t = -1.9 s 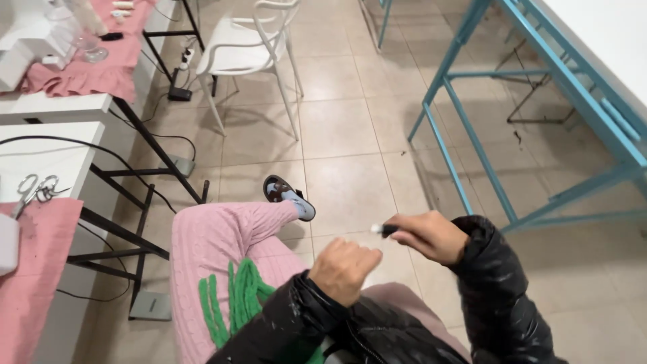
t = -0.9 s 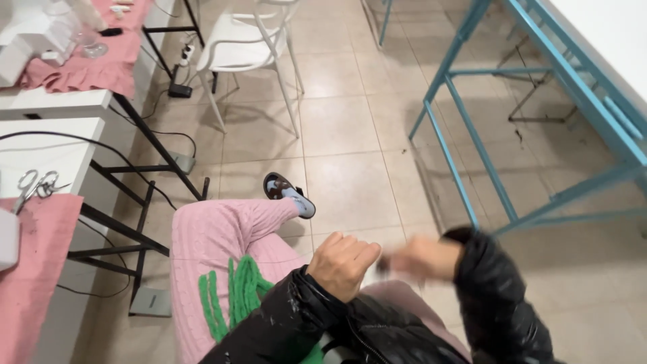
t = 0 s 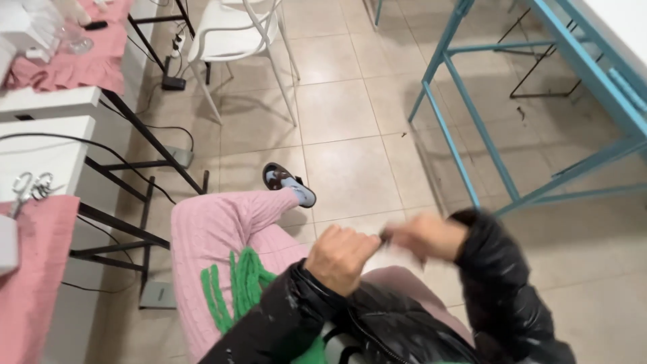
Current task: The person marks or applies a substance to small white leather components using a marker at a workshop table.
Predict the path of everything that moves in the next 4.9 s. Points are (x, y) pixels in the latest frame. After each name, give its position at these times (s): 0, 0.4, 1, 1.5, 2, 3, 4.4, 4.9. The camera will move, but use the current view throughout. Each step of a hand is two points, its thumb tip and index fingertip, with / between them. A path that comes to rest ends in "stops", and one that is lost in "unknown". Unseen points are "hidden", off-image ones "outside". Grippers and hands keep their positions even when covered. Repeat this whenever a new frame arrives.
small black thread spool with white tip: (385, 238) (396, 212) (380, 276) (389, 286) (393, 271) (392, 213) (390, 226) (386, 272)
left hand: (370, 253)/(376, 250) (369, 256)/(375, 249) (364, 251)/(369, 244) (383, 270)/(373, 252) (366, 252)/(370, 244) (371, 259)/(378, 247) (373, 260)/(378, 251) (366, 250)/(371, 244)
right hand: (397, 245)/(385, 244) (404, 218)/(397, 224) (393, 279)/(379, 274) (402, 289)/(388, 285) (404, 271)/(389, 267) (401, 217)/(391, 220) (399, 230)/(387, 232) (398, 268)/(401, 271)

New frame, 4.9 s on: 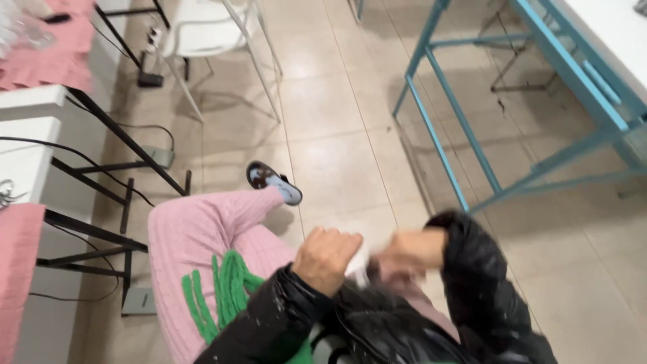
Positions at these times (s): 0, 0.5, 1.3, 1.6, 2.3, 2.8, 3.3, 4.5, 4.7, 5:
small black thread spool with white tip: (371, 272) (378, 276) (374, 237) (374, 289) (369, 285) (379, 276) (379, 228) (378, 225) (380, 217) (371, 248)
left hand: (349, 252)/(354, 245) (353, 250)/(356, 239) (356, 258)/(362, 246) (354, 256)/(360, 245) (351, 251)/(357, 241) (356, 258)/(361, 243) (356, 251)/(362, 245) (361, 253)/(369, 245) (363, 256)/(371, 249) (359, 250)/(365, 240)
right hand: (383, 268)/(387, 270) (392, 276)/(380, 276) (384, 239)/(377, 246) (388, 291)/(375, 286) (382, 285)/(364, 281) (391, 282)/(374, 274) (387, 234)/(376, 232) (382, 229)/(372, 228) (387, 222)/(381, 224) (382, 249)/(372, 253)

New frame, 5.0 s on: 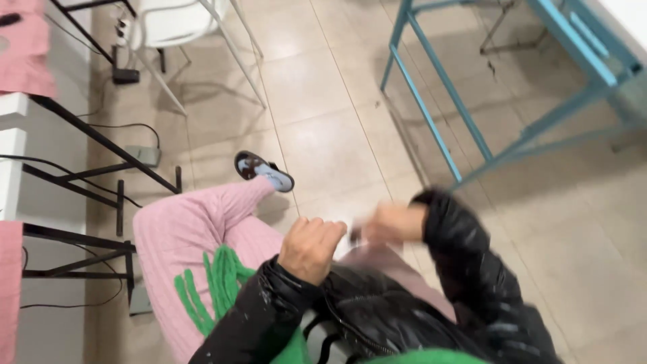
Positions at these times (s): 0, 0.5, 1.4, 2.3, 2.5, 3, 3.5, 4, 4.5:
small black thread spool with white tip: (356, 236) (355, 267) (358, 258) (356, 237) (357, 219) (357, 244) (366, 261) hidden hidden
left hand: (339, 241)/(345, 231) (335, 243)/(343, 233) (336, 243)/(343, 232) (337, 244)/(342, 234) (339, 249)/(345, 238) (341, 245)/(344, 239) (342, 254)/(348, 242) (333, 254)/(339, 246) (330, 248)/(337, 240)
right hand: (366, 237)/(357, 241) (368, 270)/(362, 265) (369, 260)/(358, 256) (363, 235)/(355, 243) (366, 225)/(357, 224) (367, 245)/(375, 255) (374, 245)/(373, 246) (397, 185)/(391, 179) (388, 164)/(387, 165)

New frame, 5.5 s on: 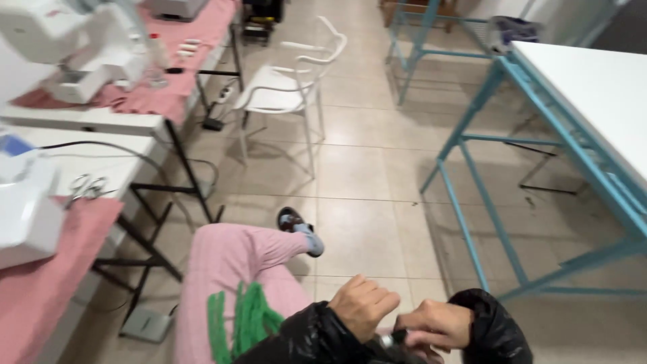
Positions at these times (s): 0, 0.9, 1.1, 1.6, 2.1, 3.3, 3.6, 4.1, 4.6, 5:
small black thread spool with white tip: (396, 337) (392, 274) (399, 264) (401, 268) (399, 272) (393, 285) (387, 323) (400, 313) (405, 284) (397, 313)
left hand: (388, 316)/(395, 307) (370, 293)/(378, 288) (371, 292)/(380, 285) (374, 295)/(384, 286) (375, 293)/(384, 289) (377, 297)/(383, 288) (383, 301)/(383, 289) (378, 296)/(386, 287) (383, 298)/(384, 285) (377, 293)/(384, 285)
right hand: (408, 339)/(411, 340) (399, 278)/(388, 277) (404, 267)/(399, 276) (406, 270)/(402, 280) (406, 275)/(401, 282) (401, 286)/(393, 295) (399, 326)/(392, 328) (412, 316)/(397, 316) (412, 284)/(401, 291) (409, 316)/(398, 316)

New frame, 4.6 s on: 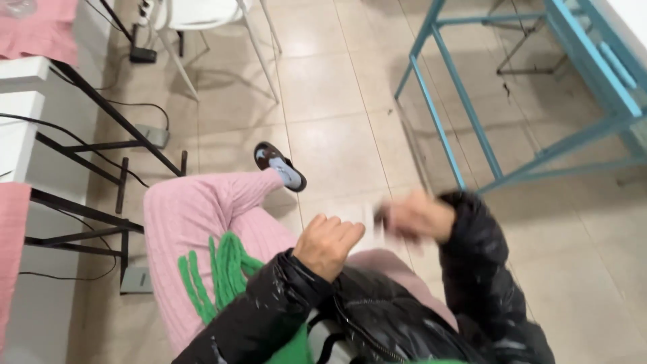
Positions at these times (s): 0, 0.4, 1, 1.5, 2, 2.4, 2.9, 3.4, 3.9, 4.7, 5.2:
small black thread spool with white tip: (379, 217) (372, 254) (372, 228) (366, 257) (375, 254) (363, 260) (377, 276) (381, 254) (384, 229) (370, 230) (368, 262)
right hand: (387, 217)/(376, 225) (385, 256)/(373, 256) (377, 229)/(372, 237) (379, 261)/(377, 263) (388, 254)/(371, 255) (378, 261)/(380, 259) (393, 276)/(379, 278) (393, 253)/(378, 249) (389, 228)/(377, 235) (379, 232)/(370, 242) (381, 263)/(365, 261)

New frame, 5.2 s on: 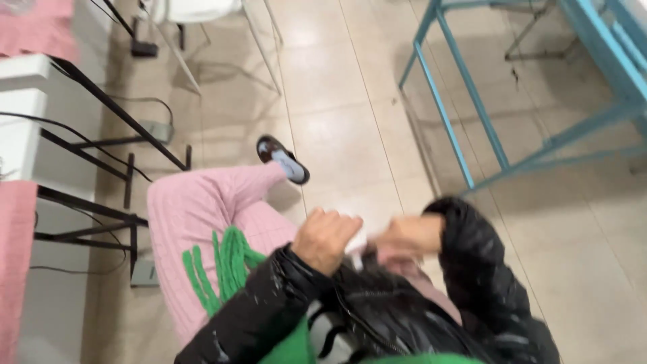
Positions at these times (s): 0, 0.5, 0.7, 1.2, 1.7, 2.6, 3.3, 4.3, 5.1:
small black thread spool with white tip: (367, 256) (370, 258) (365, 256) (374, 258) (376, 272) (366, 250) (369, 221) (378, 255) (372, 203)
right hand: (380, 257)/(365, 255) (384, 260)/(371, 259) (379, 257)/(380, 253) (390, 260)/(374, 259) (389, 275)/(377, 274) (380, 253)/(380, 252) (382, 227)/(372, 227) (391, 258)/(378, 256) (377, 209)/(361, 193)

